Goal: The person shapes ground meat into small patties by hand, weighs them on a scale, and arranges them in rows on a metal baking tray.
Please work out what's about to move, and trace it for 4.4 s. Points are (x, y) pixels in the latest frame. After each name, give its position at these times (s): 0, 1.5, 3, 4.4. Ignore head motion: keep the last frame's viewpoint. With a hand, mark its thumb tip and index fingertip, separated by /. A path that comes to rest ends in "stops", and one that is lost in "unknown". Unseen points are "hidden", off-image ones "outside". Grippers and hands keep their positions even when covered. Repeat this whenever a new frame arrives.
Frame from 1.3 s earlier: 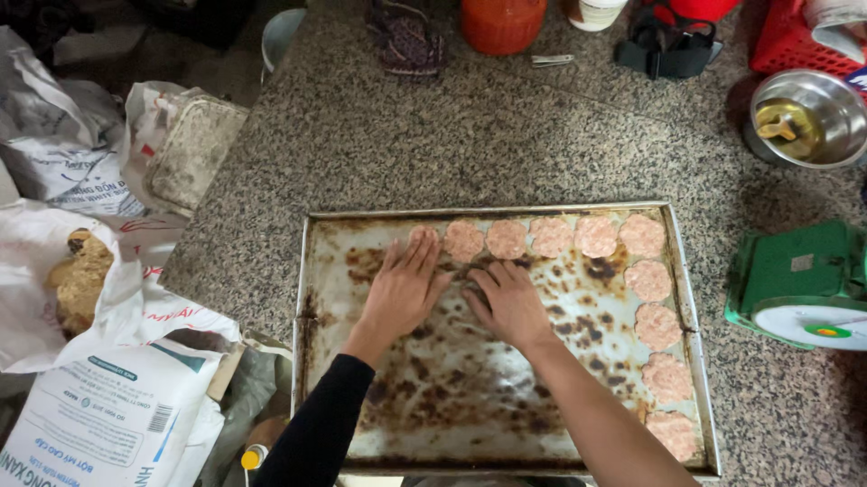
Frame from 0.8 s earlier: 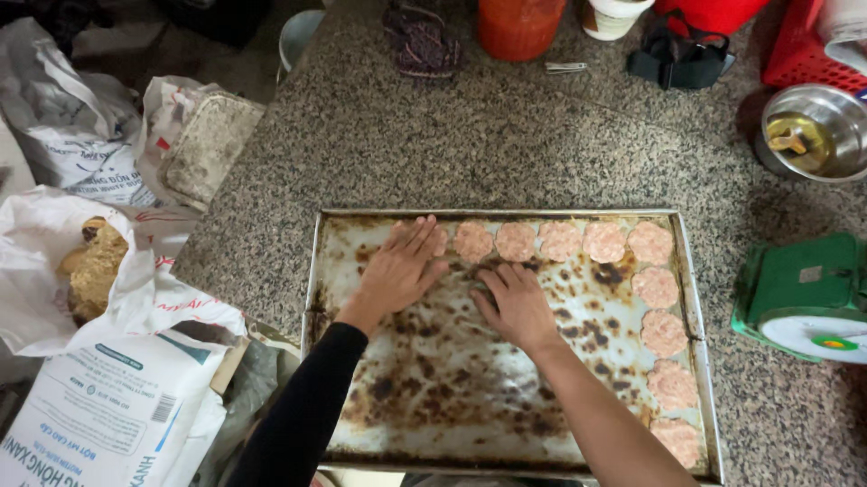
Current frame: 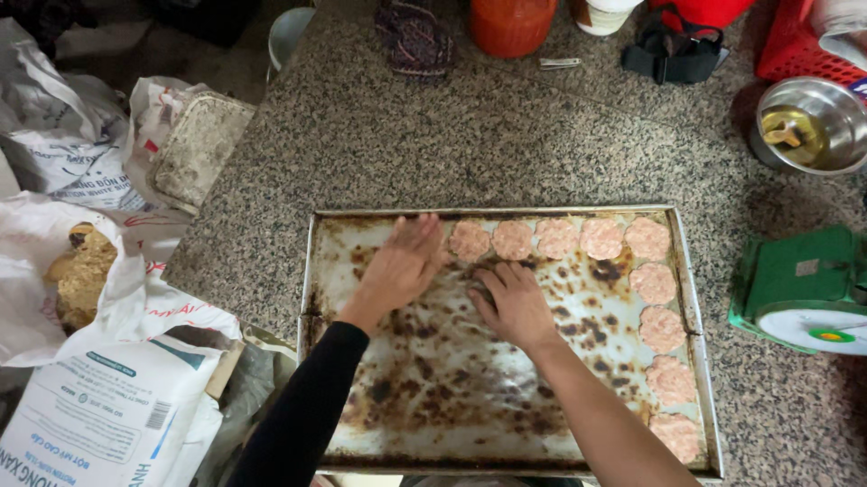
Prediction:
left hand: (445, 252)/(440, 220) (450, 282)/(443, 248) (454, 282)/(448, 239) (459, 264)/(454, 233)
right hand: (474, 294)/(480, 273) (478, 294)/(484, 274) (483, 295)/(488, 276) (620, 329)/(620, 309)

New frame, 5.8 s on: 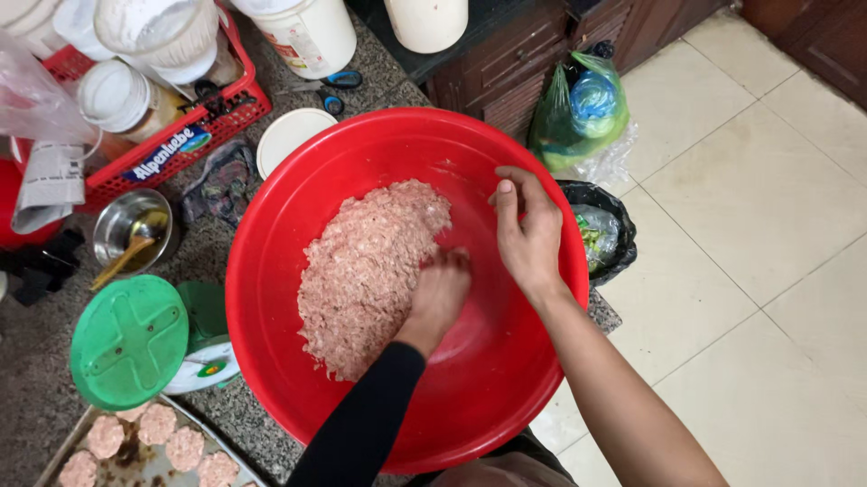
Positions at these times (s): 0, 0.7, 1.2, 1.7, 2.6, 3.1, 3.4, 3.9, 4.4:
pink ground meat patty: hidden hidden hidden hidden (146, 338) (143, 345) (150, 334) (138, 362) outside
left hand: (454, 271)/(453, 258) (449, 279)/(451, 280) (473, 301)/(477, 288) (466, 312)/(464, 278) (154, 335)/(139, 309) (103, 345)/(103, 323) (122, 334)/(127, 309) (152, 360)/(128, 327) outside
right hand: (507, 182)/(503, 171) (508, 180)/(499, 172) (506, 179)/(500, 175) (507, 178)/(502, 176) (362, 262)/(357, 254) (264, 335)/(267, 323) (241, 351)/(246, 339) (235, 335)/(239, 327) (125, 433)/(128, 431)

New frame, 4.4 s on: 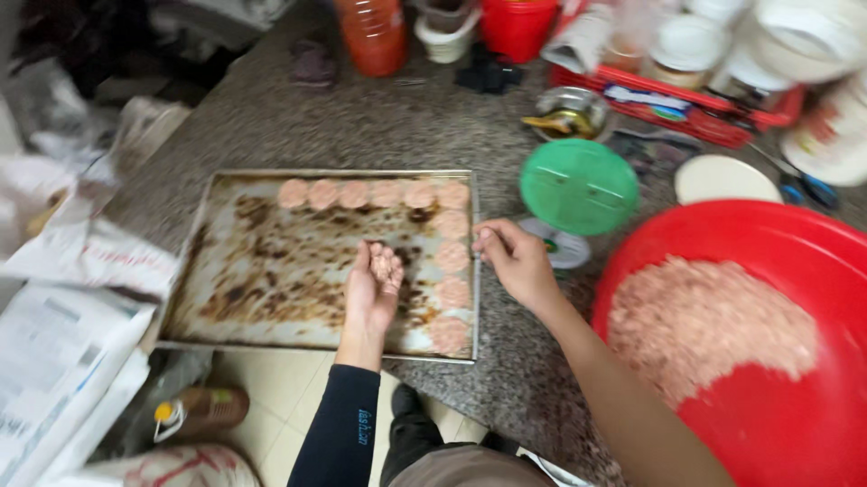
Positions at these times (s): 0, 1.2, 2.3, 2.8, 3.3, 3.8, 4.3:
pink ground meat patty: (386, 269) (270, 228) (273, 229) (275, 230) (266, 232) (270, 184) (277, 196)
left hand: (359, 241)/(375, 251) (254, 217)/(266, 215) (255, 201)/(266, 215) (258, 204)/(269, 217) (250, 206)/(264, 219) (279, 191)/(276, 172) (291, 208)/(287, 185)
right hand: (484, 233)/(477, 232) (323, 218)/(333, 219) (307, 240)/(313, 225) (306, 242)/(315, 227) stops

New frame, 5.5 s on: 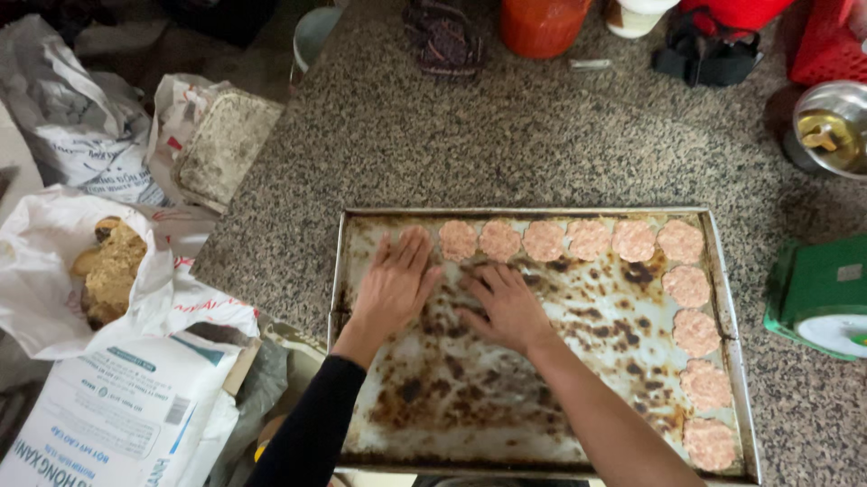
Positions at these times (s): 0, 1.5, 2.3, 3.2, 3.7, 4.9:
pink ground meat patty: (415, 241) (422, 241) (425, 241) (420, 240) (420, 240) (423, 262)
left hand: (438, 276)/(426, 238) (426, 257)/(416, 215) (437, 253)/(428, 224) (417, 284)/(411, 248) (437, 281)/(432, 239) (398, 281)/(391, 250)
right hand: (462, 313)/(466, 279) (462, 313)/(468, 281) (463, 314)/(468, 282) (465, 311)/(471, 277) (466, 313)/(471, 280) (494, 297)/(494, 280)

